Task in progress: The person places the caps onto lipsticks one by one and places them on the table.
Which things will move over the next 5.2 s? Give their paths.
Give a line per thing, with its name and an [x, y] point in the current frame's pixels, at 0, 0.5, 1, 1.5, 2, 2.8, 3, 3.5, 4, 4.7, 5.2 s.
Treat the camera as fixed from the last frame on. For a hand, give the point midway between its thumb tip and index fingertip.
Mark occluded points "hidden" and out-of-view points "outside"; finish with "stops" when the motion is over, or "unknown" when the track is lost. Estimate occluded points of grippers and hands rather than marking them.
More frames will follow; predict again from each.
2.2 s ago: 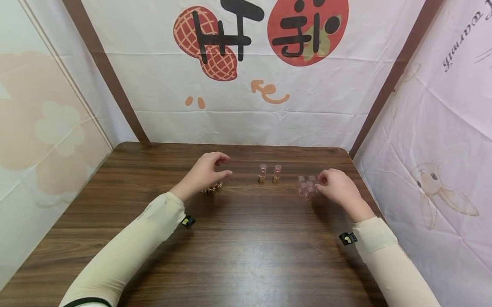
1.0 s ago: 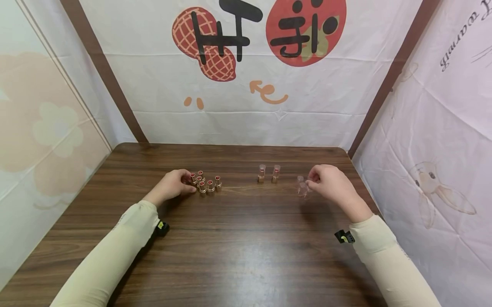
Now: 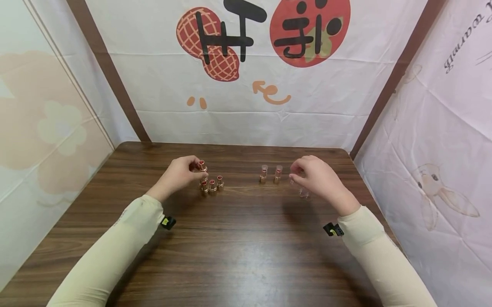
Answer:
gold lipstick tube with red tip: [201, 166] [227, 166] [245, 173] [256, 174] [257, 174] [257, 174] [257, 174] [257, 174] [251, 171] stops
clear plastic lipstick cap: [293, 179] [276, 170] [265, 162] [258, 163] [259, 167] [257, 169] [257, 170] [257, 171] [252, 166] [250, 163] [248, 167]
left hand: [195, 172] [220, 173] [237, 179] [248, 181] [250, 181] [251, 179] [250, 180] [250, 180] [242, 176] stops
right hand: [281, 175] [264, 165] [254, 156] [248, 156] [249, 158] [247, 165] [246, 167] [246, 167] [256, 165] [270, 166] [272, 167]

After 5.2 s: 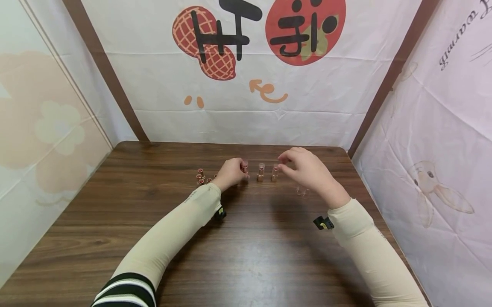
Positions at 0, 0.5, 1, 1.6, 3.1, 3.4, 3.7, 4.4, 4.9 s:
left hand: [237, 174] [239, 177] [239, 177] [237, 165] [190, 180] stops
right hand: [269, 165] [269, 165] [271, 166] [269, 167] [297, 181] [299, 188] [299, 193] [300, 193] [304, 193]

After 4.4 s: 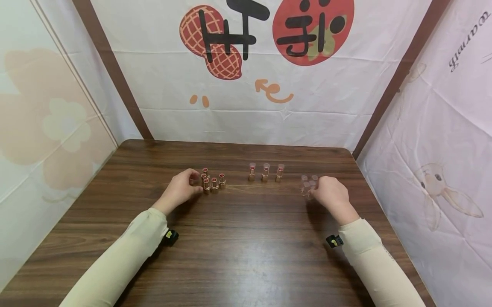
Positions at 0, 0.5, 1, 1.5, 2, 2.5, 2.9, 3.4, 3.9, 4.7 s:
gold lipstick tube with red tip: [204, 178] [203, 178] [204, 178] [205, 177] [203, 173] [215, 168] [230, 168] [246, 175] [255, 179] [256, 179]
clear plastic lipstick cap: [312, 192] [313, 192] [315, 189] [313, 184] [305, 181] [301, 177] [294, 172] [281, 168] [267, 167] [259, 171]
left hand: [191, 181] [193, 181] [194, 182] [197, 181] [195, 176] [208, 171] [223, 174] [238, 179] [247, 185] [249, 185]
right hand: [305, 193] [309, 194] [310, 189] [306, 186] [299, 181] [294, 174] [287, 169] [273, 164] [258, 164] [250, 172]

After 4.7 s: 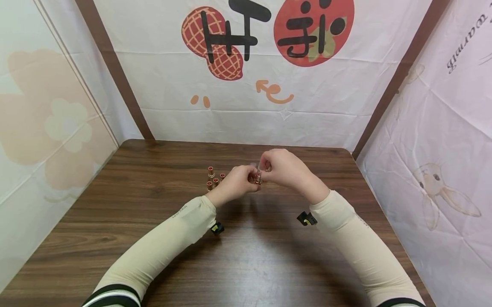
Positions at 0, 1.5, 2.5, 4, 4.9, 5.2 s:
gold lipstick tube with red tip: [258, 179] [261, 182] [279, 184] stops
clear plastic lipstick cap: [260, 171] [262, 176] [280, 178] stops
left hand: [250, 185] [254, 184] [271, 186] [263, 184] [234, 179] [218, 173]
right hand: [252, 172] [261, 174] [281, 170] [298, 166] [299, 168] [300, 170]

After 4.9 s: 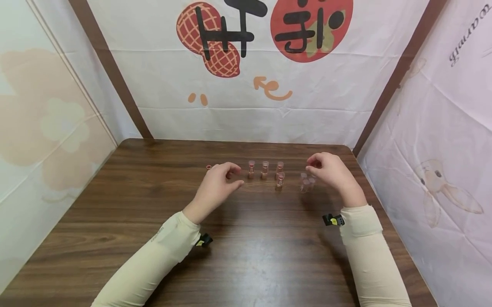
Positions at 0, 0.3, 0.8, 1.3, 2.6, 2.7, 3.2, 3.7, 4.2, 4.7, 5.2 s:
gold lipstick tube with red tip: [208, 186] [208, 186] [208, 186] [208, 186] [209, 181] [209, 180] [217, 182] [225, 187] [234, 185] [245, 186] [255, 184]
clear plastic lipstick cap: [312, 178] [312, 178] [312, 178] [312, 178] [313, 176] [313, 176] [313, 176] [315, 172] [306, 164] [288, 164] [274, 167]
left hand: [231, 177] [215, 172] [202, 186] [201, 190] [202, 187] [202, 186] [211, 189] [219, 195] [226, 192] [236, 193] [245, 191]
right hand: [297, 166] [299, 168] [301, 170] [303, 170] [305, 173] [304, 173] [303, 175] [306, 167] [297, 157] [277, 158] [262, 159]

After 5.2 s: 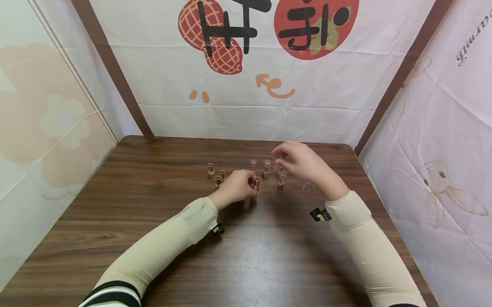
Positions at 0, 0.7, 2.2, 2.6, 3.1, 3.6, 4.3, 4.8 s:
gold lipstick tube with red tip: [257, 183] [260, 183] [262, 179] [266, 178] [267, 181] stops
clear plastic lipstick cap: [277, 166] [262, 171] [264, 173] [266, 171] stops
left hand: [246, 190] [249, 188] [254, 183] [256, 183] [258, 185] [257, 186] [257, 185] [255, 176]
right hand: [264, 158] [252, 169] [255, 170] [268, 165] [273, 166] [276, 166] [279, 165] [282, 166]

